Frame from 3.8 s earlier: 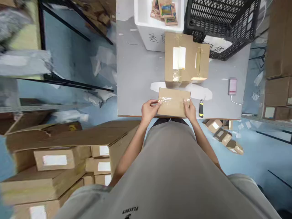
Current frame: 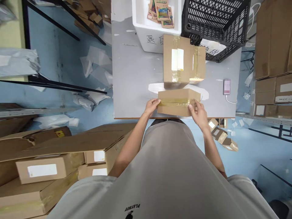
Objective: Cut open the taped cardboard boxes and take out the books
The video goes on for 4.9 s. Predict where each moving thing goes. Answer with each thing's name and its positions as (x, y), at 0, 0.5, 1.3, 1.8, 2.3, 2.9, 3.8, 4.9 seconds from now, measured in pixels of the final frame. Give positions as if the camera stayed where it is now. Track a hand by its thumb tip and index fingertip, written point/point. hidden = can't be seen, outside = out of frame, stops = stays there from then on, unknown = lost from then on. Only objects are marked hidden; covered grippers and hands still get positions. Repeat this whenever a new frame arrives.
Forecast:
small taped cardboard box: (178, 102) (168, 105) (168, 106) (168, 106) (169, 103) (173, 105) (173, 102) (171, 102)
large taped cardboard box with white label: (177, 60) (177, 60) (160, 66) (141, 58) stops
narrow cardboard box with yellow tape: (198, 63) (198, 63) (182, 65) (167, 59) stops
black and yellow utility knife: (199, 107) (199, 107) (199, 107) (199, 107) (199, 107) (199, 107) (203, 105) (163, 103)
left hand: (161, 99)/(159, 100) (155, 98)/(149, 93) (155, 80)/(150, 75) (134, 79)/(130, 79) unknown
right hand: (189, 106)/(192, 100) (187, 99)/(186, 100) (185, 78)/(185, 76) (182, 78)/(182, 78) (190, 102)/(184, 102) (190, 106)/(186, 104) (201, 103)/(201, 102) (163, 104)/(166, 103)

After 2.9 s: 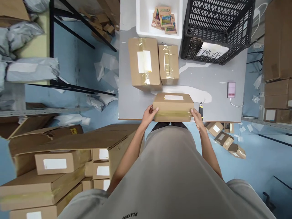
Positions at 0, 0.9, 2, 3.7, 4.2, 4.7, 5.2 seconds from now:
small taped cardboard box: (173, 107) (173, 105) (171, 105) (178, 106) (178, 106) (170, 104) (183, 104)
black and yellow utility knife: (201, 111) (205, 108) (164, 106) (206, 110) (202, 109) (193, 111) (202, 104)
left hand: (158, 108)/(157, 104) (159, 110)/(158, 101) (159, 111)/(161, 100) (170, 98)/(162, 91) (169, 98)/(162, 91) (153, 97)/(148, 92) (169, 98)/(172, 95)
right hand: (191, 109)/(187, 107) (203, 106)/(203, 104) (163, 107)/(166, 105) (198, 110)/(195, 111) (199, 109)/(197, 110) (186, 107)/(186, 108) (194, 104)/(198, 106)

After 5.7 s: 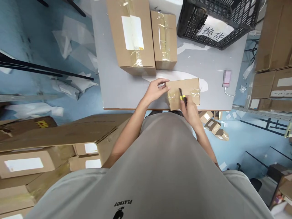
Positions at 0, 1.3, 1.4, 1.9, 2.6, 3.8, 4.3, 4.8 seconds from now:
black and yellow utility knife: (183, 97) (169, 103) (169, 107) (200, 100) (198, 95) (198, 100) (198, 102) (198, 99)
left hand: (171, 87)/(169, 82) (170, 86)/(169, 82) (170, 86)/(168, 81) (170, 81)/(167, 76) (194, 95)/(196, 91) stops
right hand: (182, 100)/(181, 98) (173, 109)/(171, 105) (174, 113)/(171, 107) (199, 99)/(197, 100) (198, 97)/(195, 92) (200, 103)/(198, 100) (200, 107)/(198, 106) (199, 102)/(198, 98)

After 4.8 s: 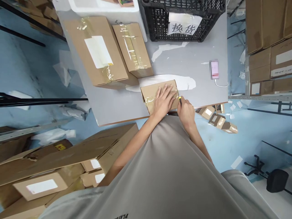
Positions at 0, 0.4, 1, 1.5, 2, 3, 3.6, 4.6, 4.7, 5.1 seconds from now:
small taped cardboard box: (160, 97) (160, 97) (161, 98) (143, 105) (157, 99) stops
black and yellow utility knife: (180, 99) (179, 96) (192, 99) (171, 98) (180, 96) (144, 101) (145, 103) (172, 99) (182, 98) (194, 96)
left hand: (175, 98)/(177, 92) (174, 98)/(177, 93) (153, 98)/(136, 87) (114, 107)/(115, 104) unknown
right hand: (181, 103)/(181, 98) (181, 102)/(181, 98) (188, 97)/(187, 100) (166, 94)/(166, 98) (177, 94)/(177, 98) (146, 104)/(144, 101) (144, 104)/(143, 100) (164, 101)/(164, 102) (174, 100)/(173, 100) (189, 99)/(182, 97)

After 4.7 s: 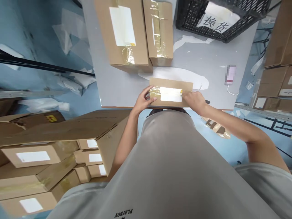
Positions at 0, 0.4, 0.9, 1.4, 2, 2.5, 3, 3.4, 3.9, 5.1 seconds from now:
small taped cardboard box: (171, 93) (169, 93) (167, 93) (166, 93) (170, 94) (164, 95) (174, 91) (174, 91) (175, 91) (177, 94)
black and yellow utility knife: (197, 99) (208, 99) (195, 95) (194, 96) (219, 103) (193, 98) (195, 89) (185, 96) (163, 99) (162, 103)
left hand: (156, 99)/(153, 86) (156, 98)/(151, 86) (156, 98)/(149, 85) (155, 97)/(149, 85) (157, 98)/(151, 86) (146, 97)/(138, 84) unknown
right hand: (189, 99)/(186, 98) (203, 101)/(195, 97) (190, 95)/(184, 95) (189, 97)/(186, 98) (210, 101)/(209, 103) (186, 93)/(188, 96) (187, 90)/(192, 95) (183, 100)/(183, 95) (163, 103)/(163, 96) (164, 112)/(165, 109)

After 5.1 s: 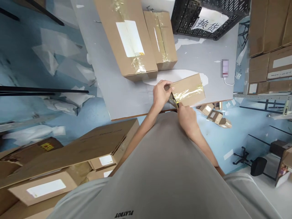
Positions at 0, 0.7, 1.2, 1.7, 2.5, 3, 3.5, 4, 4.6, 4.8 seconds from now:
small taped cardboard box: (188, 91) (187, 90) (184, 89) (186, 91) (183, 91) (184, 92) (188, 90) (173, 91) (168, 93) (173, 91)
black and yellow utility knife: (176, 102) (178, 106) (206, 92) (203, 93) (199, 94) (199, 98) (213, 91) (208, 90) stops
left hand: (172, 89)/(173, 85) (172, 85)/(170, 81) (171, 84)/(164, 78) (198, 90)/(194, 82) (198, 91)/(196, 87) (199, 91)/(196, 87) (191, 89)/(186, 79) (167, 95)/(153, 91) (160, 97)/(148, 96) (165, 95)/(155, 94)
right hand: (180, 109)/(179, 107) (185, 111)/(181, 110) (205, 90)/(202, 94) (203, 94)/(199, 93) (200, 96)/(196, 92) (200, 100)/(196, 98) (211, 92)/(211, 88) (197, 90)/(197, 87) (186, 83)/(182, 85) (195, 80)/(191, 78)

